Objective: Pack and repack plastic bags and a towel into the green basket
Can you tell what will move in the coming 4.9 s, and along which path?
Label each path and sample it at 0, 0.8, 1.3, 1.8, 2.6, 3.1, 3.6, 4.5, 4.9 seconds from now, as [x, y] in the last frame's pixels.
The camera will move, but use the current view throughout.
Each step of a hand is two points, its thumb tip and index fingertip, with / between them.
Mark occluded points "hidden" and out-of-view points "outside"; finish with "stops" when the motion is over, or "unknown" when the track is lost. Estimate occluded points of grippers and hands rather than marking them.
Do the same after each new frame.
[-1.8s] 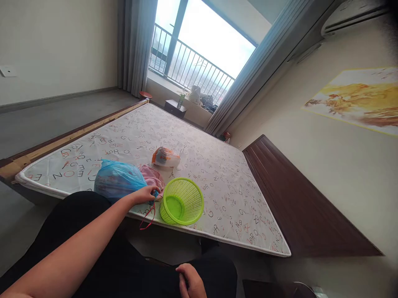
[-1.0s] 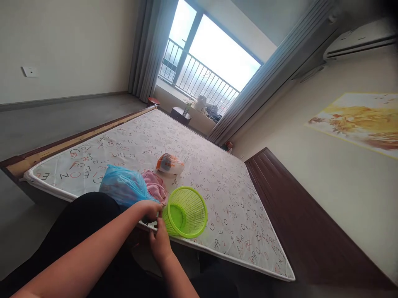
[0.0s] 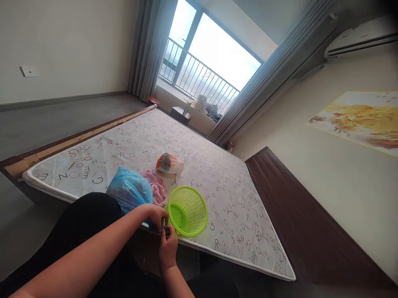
left hand: [157, 232]/[166, 228] [152, 236]/[156, 231] unknown
right hand: [164, 229]/[162, 229] [167, 242]/[166, 243] [151, 253]/[158, 230] [155, 250]/[156, 230] [156, 251]/[153, 233] [158, 251]/[156, 230] [155, 246]/[152, 237] [157, 251]/[156, 227] [158, 247]/[159, 225]

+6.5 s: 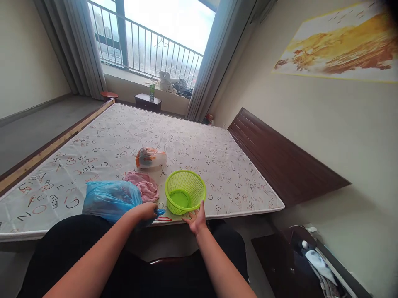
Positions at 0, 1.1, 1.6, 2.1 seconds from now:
blue plastic bag: [113, 199] [124, 199] [132, 206] [163, 222]
green plastic basket: [185, 193] [209, 190] stops
left hand: [154, 216]/[156, 214] [168, 193]/[172, 189] [177, 213]/[184, 205] [183, 229]/[189, 222]
right hand: [202, 202]/[195, 202] [179, 203]/[180, 198] [170, 213]/[169, 214] [192, 211]/[194, 217]

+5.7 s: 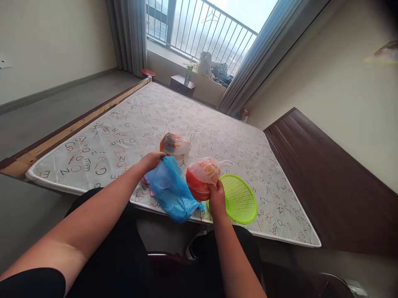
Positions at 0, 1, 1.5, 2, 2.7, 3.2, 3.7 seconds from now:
blue plastic bag: hidden [176, 184] [179, 188] [185, 186] [191, 203] stops
white plastic bag with orange print: [175, 145] [175, 145] [175, 145] [176, 140] [184, 183] [181, 197] [178, 186]
right hand: [209, 184]/[209, 178] [166, 223]/[167, 216] [156, 224]/[158, 222] [166, 218]/[167, 214] [189, 184]/[190, 176] [187, 185]/[186, 189] [196, 180]/[195, 174]

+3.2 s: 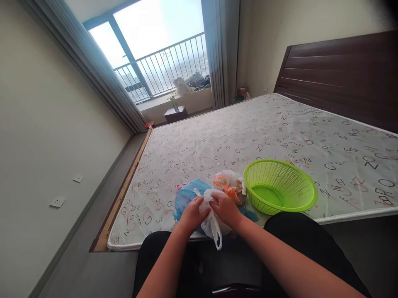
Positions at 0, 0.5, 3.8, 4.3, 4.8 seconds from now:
white plastic bag with orange print: [213, 215] [207, 205] [204, 198] [202, 195] [203, 208]
left hand: [207, 209]/[210, 199] [192, 201]/[197, 200] unknown
right hand: [212, 201]/[213, 205] [219, 190]/[216, 184] [222, 182]/[222, 180] [220, 183]/[220, 176] [217, 185]/[218, 178]

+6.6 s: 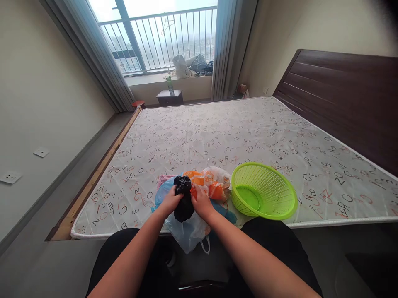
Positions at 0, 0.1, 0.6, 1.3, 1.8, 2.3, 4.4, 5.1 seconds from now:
white plastic bag with orange print: [192, 219] [192, 219] [189, 223] [191, 223] [192, 223] [191, 223] [193, 226] [194, 227]
black plastic bag bundle: [183, 198] [183, 198] [181, 201] [182, 205] [183, 205] [183, 207] [185, 209] [185, 211]
left hand: [182, 194]/[181, 186] [183, 194]/[180, 185] [183, 198]/[183, 189] [182, 203]/[186, 197] [183, 202]/[186, 198] [184, 204]/[188, 198] [186, 207]/[187, 203] [186, 208]/[187, 204]
right hand: [193, 195]/[192, 183] [193, 195]/[191, 183] [191, 199]/[187, 191] [205, 190]/[202, 186] [208, 197]/[208, 193] unknown

